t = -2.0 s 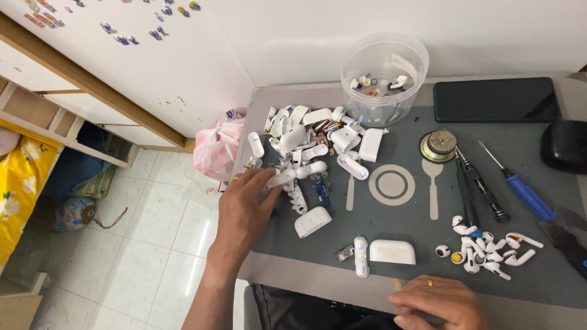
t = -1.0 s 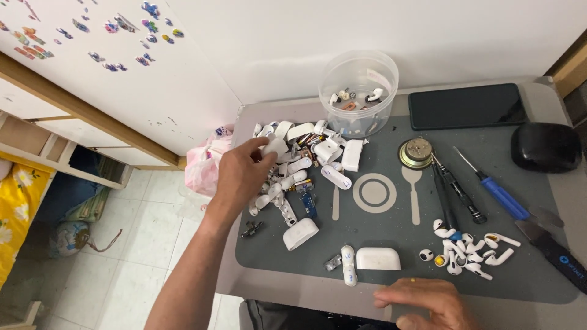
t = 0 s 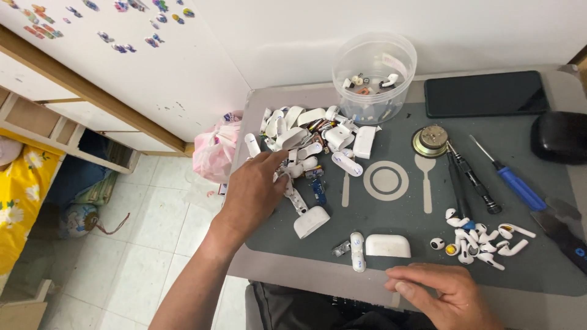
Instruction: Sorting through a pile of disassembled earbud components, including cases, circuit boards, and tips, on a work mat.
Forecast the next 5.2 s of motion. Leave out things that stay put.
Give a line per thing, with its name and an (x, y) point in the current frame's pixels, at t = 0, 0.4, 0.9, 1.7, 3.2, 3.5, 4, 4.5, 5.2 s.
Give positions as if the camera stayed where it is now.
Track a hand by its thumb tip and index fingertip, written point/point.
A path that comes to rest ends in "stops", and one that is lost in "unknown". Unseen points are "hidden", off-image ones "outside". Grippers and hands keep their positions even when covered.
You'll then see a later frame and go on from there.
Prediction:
white inner frame with magnets: (296, 200) (296, 200) (296, 200) (284, 197) (306, 215) (296, 215) (283, 221) (386, 224) (371, 222)
white molded earbud tray: hidden hidden hidden (273, 177) (323, 184) (310, 170) (298, 151) stops
left hand: (284, 178)/(286, 152) (273, 162)/(278, 148) (274, 139)/(278, 131) (274, 182)/(269, 168) (292, 218)/(291, 214) (283, 218)/(279, 210) (273, 228)/(269, 211) (372, 224)/(382, 207) (250, 218)/(252, 213)
right hand: (400, 286)/(387, 270) (402, 284)/(388, 270) (401, 282)/(389, 272) (402, 284)/(390, 272) (314, 187)/(314, 172) (312, 157)/(307, 164) (360, 173)/(360, 141) outside (401, 312)/(386, 296)

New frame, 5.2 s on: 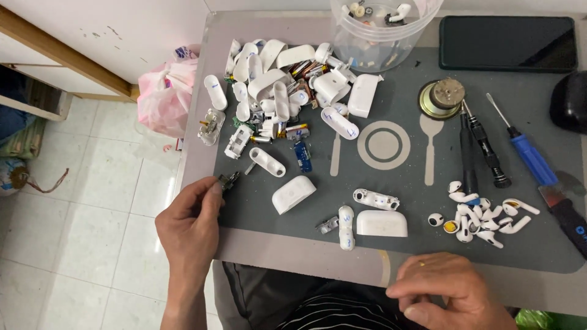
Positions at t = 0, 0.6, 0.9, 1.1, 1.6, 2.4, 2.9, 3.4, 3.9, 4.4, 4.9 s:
wide white case shell: (382, 224) (382, 224) (382, 224) (382, 224) (381, 225) (397, 224) stops
white insert with blue marks: (346, 227) (346, 227) (346, 227) (346, 227) (347, 233) (348, 198) (354, 201) (349, 206) stops
left hand: (215, 188)/(218, 181) (220, 191)/(223, 184) (242, 202)/(243, 194) (303, 241)/(305, 228) (350, 256)/(359, 222) (362, 229)/(347, 200) (354, 225)/(354, 210) (356, 233)/(348, 222) (359, 245)/(354, 229) (217, 216)/(225, 211) (297, 210)/(285, 187)
right hand: (406, 307)/(387, 286) (396, 298)/(383, 289) (401, 294)/(389, 299) (400, 290)/(387, 280) (400, 285)/(388, 274) (401, 281)/(386, 269) (404, 278)/(389, 270) (403, 277)/(390, 269) (405, 273)/(392, 264) stops

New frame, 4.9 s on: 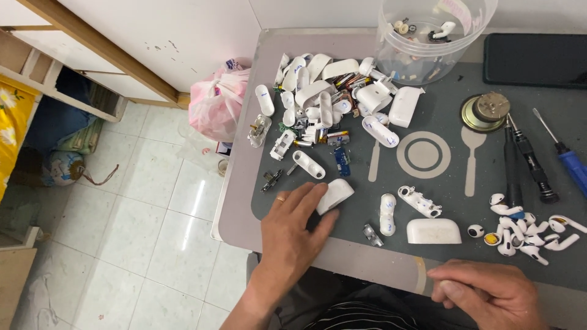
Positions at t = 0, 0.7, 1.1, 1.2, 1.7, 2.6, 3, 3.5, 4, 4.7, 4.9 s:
white rounded case lid: (335, 195) (295, 197) stops
left hand: (335, 210)/(326, 188) (287, 200)/(286, 182) (312, 140)/(304, 121) (326, 136)/(315, 101) (303, 115)/(299, 97) (316, 139)/(293, 147) (305, 138)/(296, 151) (310, 145)/(295, 156) (304, 145)/(301, 145) (315, 145)/(299, 109) (305, 143)/(302, 109)

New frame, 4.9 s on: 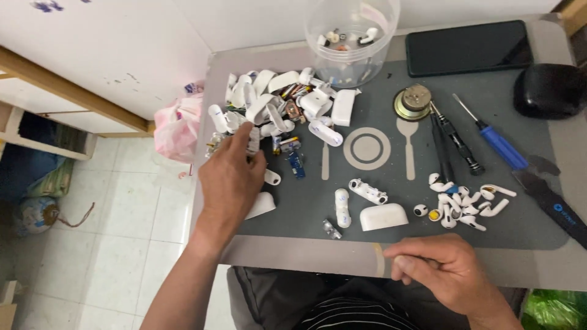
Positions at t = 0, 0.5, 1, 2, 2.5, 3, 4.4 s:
white rectangular plastic bracket: hidden hidden (234, 159) (234, 159) (233, 158) (227, 186) (226, 191)
left hand: (258, 154)/(250, 123) (240, 143)/(229, 128) (204, 151)/(206, 139) (227, 114)/(232, 132) (233, 172)/(227, 152) (218, 201)/(221, 178) (209, 188)/(211, 176)
right hand: (399, 260)/(384, 253) (399, 261)/(385, 255) (401, 256)/(388, 252) (408, 254)/(394, 246) (417, 261)/(403, 244) (418, 260)/(403, 243) (417, 253)/(405, 239)

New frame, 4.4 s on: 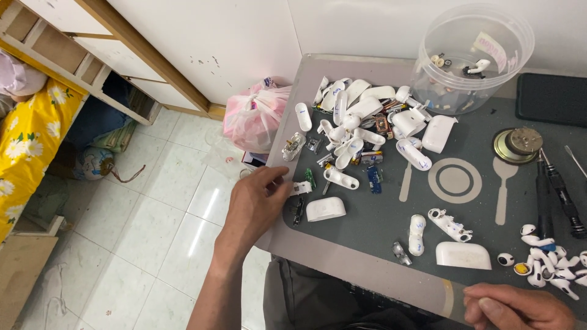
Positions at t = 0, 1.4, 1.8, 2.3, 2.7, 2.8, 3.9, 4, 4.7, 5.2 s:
left hand: (287, 181)/(289, 170) (283, 160)/(287, 148) (281, 163)/(280, 157) (284, 162)/(285, 157) (304, 126)/(300, 116) (326, 123)/(322, 109) (372, 132)/(353, 113) (380, 151)/(365, 115) (380, 138)/(391, 119) (379, 134)/(400, 100)

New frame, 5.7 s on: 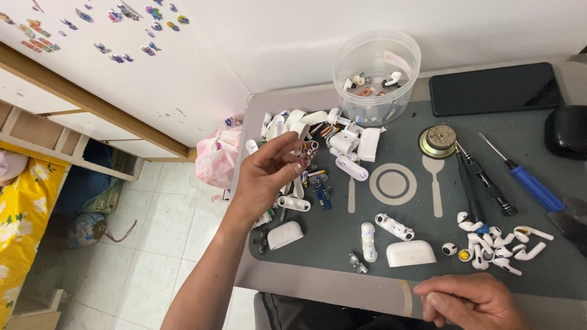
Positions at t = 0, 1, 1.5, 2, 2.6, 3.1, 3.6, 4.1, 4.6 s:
red circuit board with battery: (304, 154) (298, 146) (294, 148) (287, 160) (279, 165) (284, 161) (284, 160) (281, 156) (297, 145)
left hand: (301, 168)/(296, 135) (282, 152)/(296, 141) (279, 154)/(294, 151) (272, 164)/(288, 141) (268, 169)/(284, 159) (270, 166)/(287, 156) (270, 165)/(287, 155) (280, 167)/(275, 146) (301, 153)/(294, 127)

